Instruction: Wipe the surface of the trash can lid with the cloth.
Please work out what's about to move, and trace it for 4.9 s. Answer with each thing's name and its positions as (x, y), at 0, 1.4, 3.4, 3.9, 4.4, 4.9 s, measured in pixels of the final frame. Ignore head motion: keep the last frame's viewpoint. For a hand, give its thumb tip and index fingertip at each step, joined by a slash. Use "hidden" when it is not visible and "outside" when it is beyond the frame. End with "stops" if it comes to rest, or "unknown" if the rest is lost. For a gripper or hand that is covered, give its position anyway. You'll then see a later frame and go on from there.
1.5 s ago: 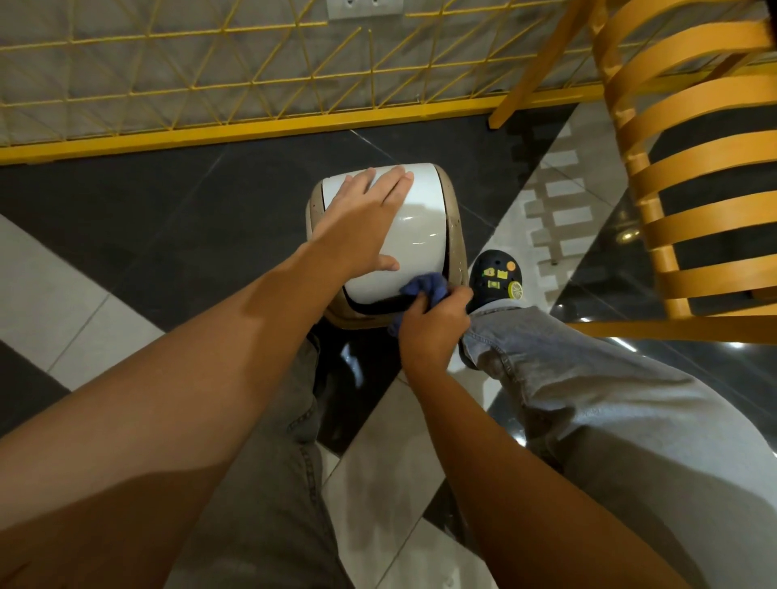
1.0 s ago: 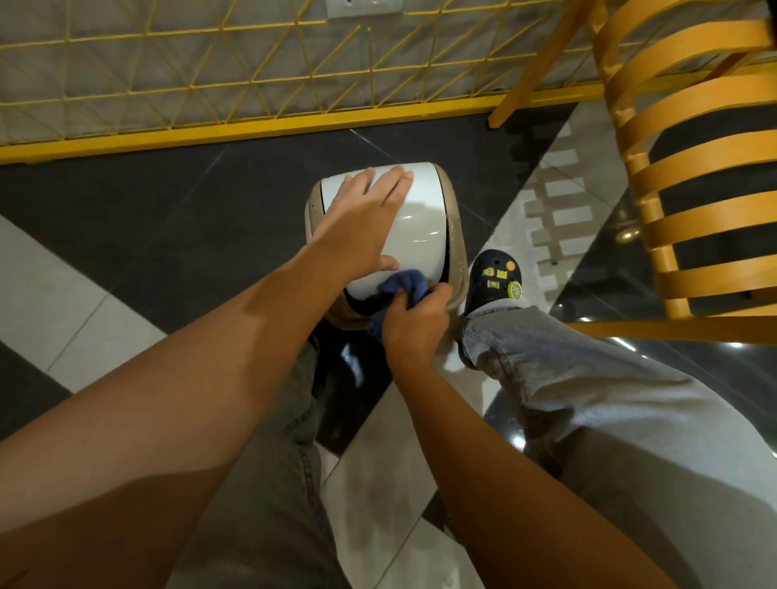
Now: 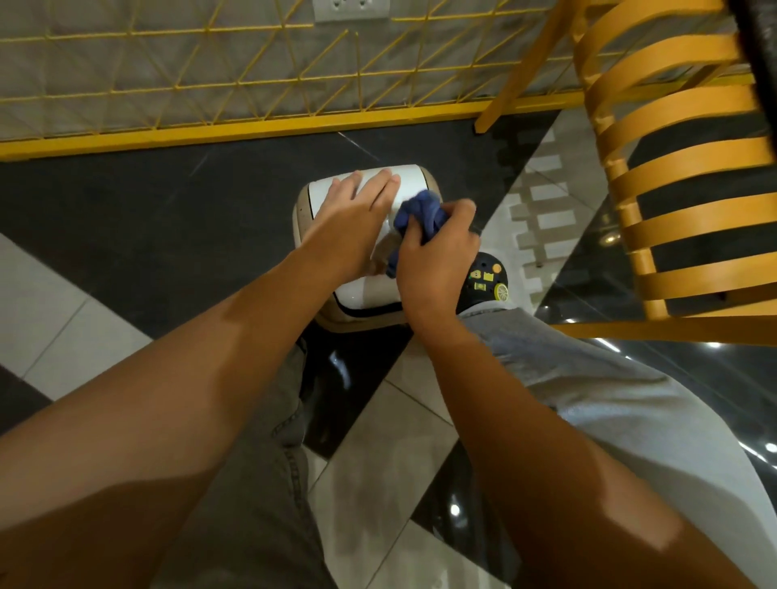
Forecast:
blue cloth: (418, 217) (287, 226) (288, 208) (285, 206) (280, 203) (301, 295)
left hand: (391, 261)/(392, 173) (293, 228)/(251, 188) (289, 196)/(279, 203) (290, 196)/(293, 207) (284, 202)/(262, 188) (302, 290)/(290, 291)
right hand: (421, 215)/(435, 212) (347, 190)/(341, 174) (361, 256)/(347, 179) (359, 256)/(347, 181) (362, 262)/(346, 186) (363, 261)/(348, 187)

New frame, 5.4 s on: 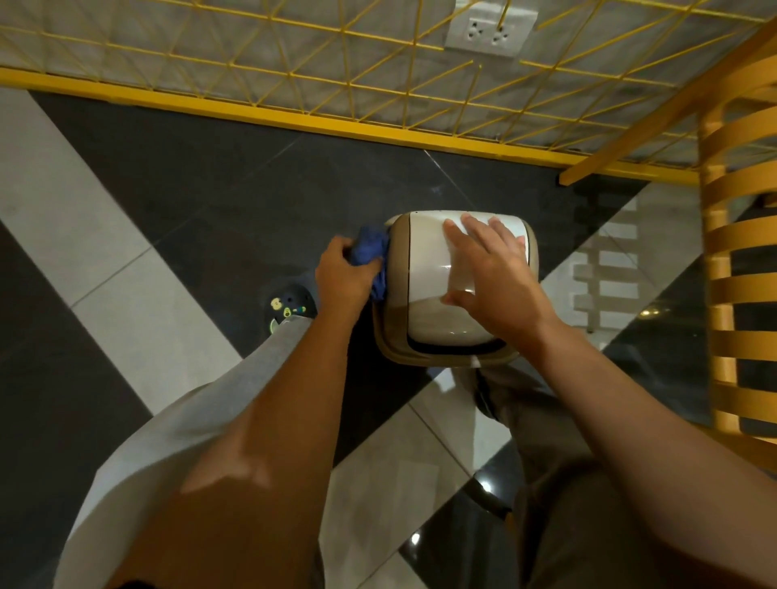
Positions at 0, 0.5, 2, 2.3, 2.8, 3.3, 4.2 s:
blue cloth: (370, 254) (366, 272) (367, 282) (369, 320) (364, 279) (371, 344) (364, 283)
left hand: (380, 256)/(364, 251) (377, 274)/(357, 266) (377, 282)/(357, 279) (373, 319)/(356, 316) (369, 282)/(354, 277) (380, 337)/(358, 342) (379, 292)/(348, 274)

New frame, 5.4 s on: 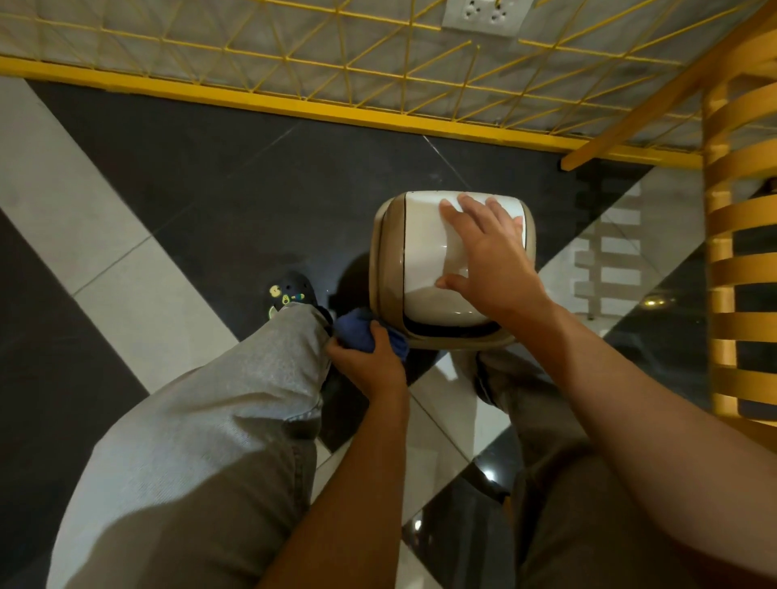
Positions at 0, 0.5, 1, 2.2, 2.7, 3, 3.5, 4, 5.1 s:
blue cloth: (367, 332) (416, 353) (395, 352) (360, 246) (369, 198) (345, 161) (455, 220) (598, 294) (542, 254)
beige trash can with white lid: (453, 270) (453, 269) (449, 268) (450, 268) (448, 265) (452, 265) (468, 266) stops
left hand: (379, 324)/(343, 330) (430, 338)/(395, 357) (401, 337)/(364, 343) (372, 244)/(354, 234) (384, 203)/(361, 190) (358, 147)/(326, 140) (456, 209)/(441, 197) (496, 272)/(491, 212) (473, 281)/(475, 197)
right hand: (437, 278)/(448, 197) (439, 279)/(447, 198) (432, 278)/(445, 196) (431, 275)/(445, 195) (430, 272)/(444, 191) (429, 271)/(445, 189) (521, 198)/(487, 195) (598, 275)/(600, 277) (545, 243)/(544, 250)

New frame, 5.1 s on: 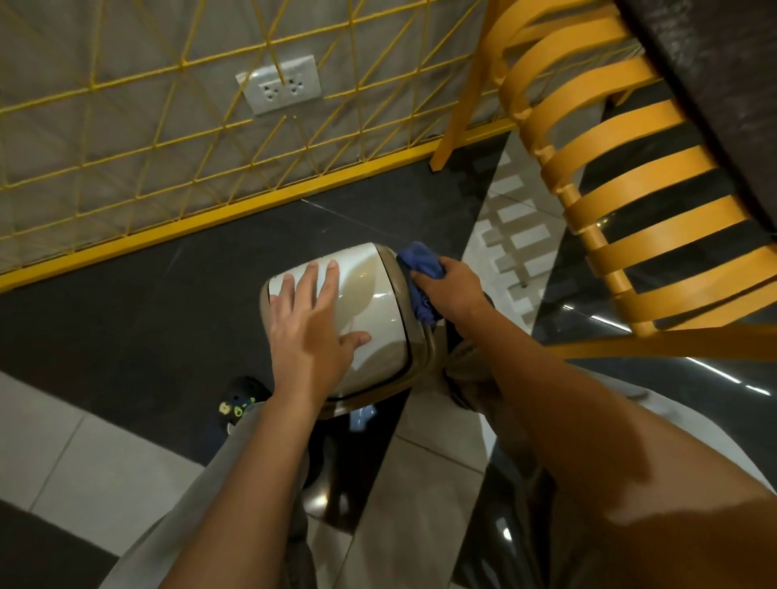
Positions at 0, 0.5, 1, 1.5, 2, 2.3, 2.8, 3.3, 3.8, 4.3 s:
blue cloth: (420, 276) (415, 267) (418, 274) (425, 293) (431, 312) (432, 326) (440, 348) (412, 342) (419, 350) (422, 343)
right hand: (414, 267)/(422, 269) (411, 257)/(416, 265) (412, 263)/(419, 267) (421, 282)/(429, 288) (430, 305)/(432, 313) (428, 318)/(430, 322) (436, 341)/(442, 338) (406, 336)/(415, 326) (410, 344)/(421, 342) (421, 331)/(429, 329)

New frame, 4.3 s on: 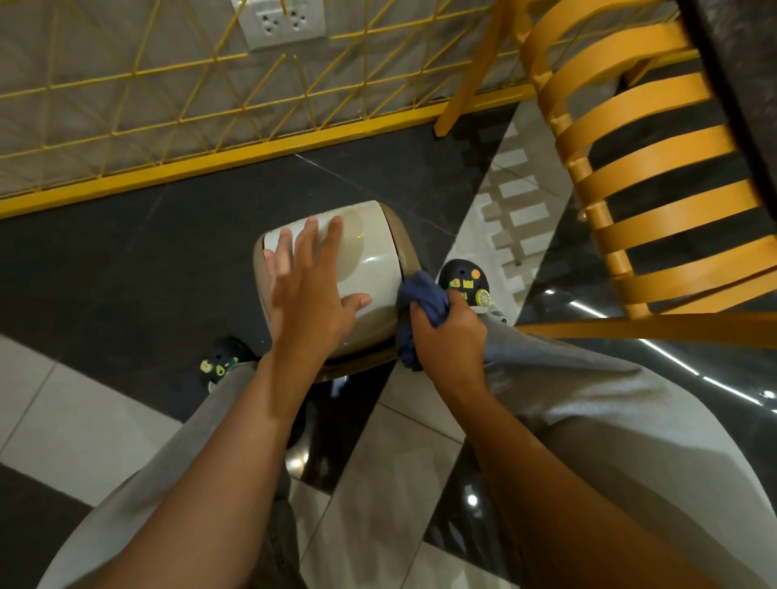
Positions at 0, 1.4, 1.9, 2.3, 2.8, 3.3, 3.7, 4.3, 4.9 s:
blue cloth: (419, 310) (414, 301) (401, 300) (396, 263) (404, 319) (395, 269) (403, 335) (362, 373) (396, 324)
beige trash can with white lid: (340, 289) (302, 277) stops
left hand: (368, 289)/(333, 212) (375, 309)/(356, 220) (371, 306)/(349, 210) (370, 305)/(346, 210) (373, 306)/(348, 208) (372, 306)/(348, 210) (377, 301)/(350, 206) (373, 304)/(345, 211) (371, 306)/(346, 213)
right hand: (420, 297)/(426, 297) (411, 280)/(411, 264) (388, 292)/(397, 276) (382, 251)/(391, 239) (386, 307)/(393, 291) (380, 254)/(390, 242) (386, 320)/(394, 304) (364, 342)/(381, 340) (386, 314)/(395, 298)

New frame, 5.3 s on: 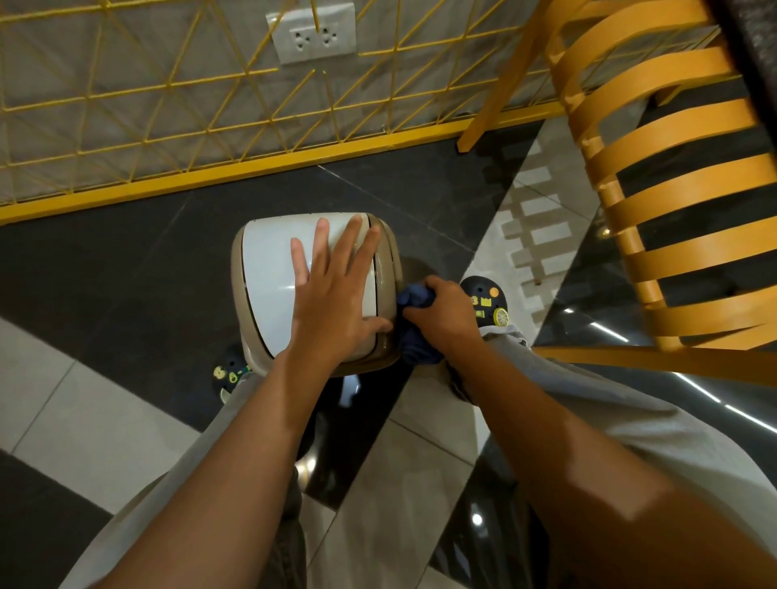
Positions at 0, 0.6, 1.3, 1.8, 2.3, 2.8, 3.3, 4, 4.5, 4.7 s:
blue cloth: (415, 323) (411, 356) (406, 285) (416, 332) (407, 289) (407, 279) (402, 253) (446, 311) (439, 310) (432, 307)
beige trash can with white lid: (317, 294) (318, 294) (319, 292) (317, 292) (316, 291) (316, 292) (316, 293) (311, 285) (293, 271) (294, 270)
left hand: (393, 320)/(373, 224) (394, 317)/(376, 220) (387, 323)/(366, 228) (389, 319)/(368, 222) (382, 325)/(366, 229) (385, 323)/(369, 225) (386, 327)/(370, 230) (312, 353)/(387, 272) (297, 370)/(340, 296) (328, 295)/(274, 225)
right hand: (406, 308)/(415, 298) (403, 343)/(415, 329) (405, 264)/(405, 259) (402, 316)/(413, 306) (401, 266)/(409, 263) (398, 256)/(405, 260) (396, 232)/(408, 235) (442, 288)/(470, 295) (434, 289)/(459, 293) (430, 283)/(452, 292)

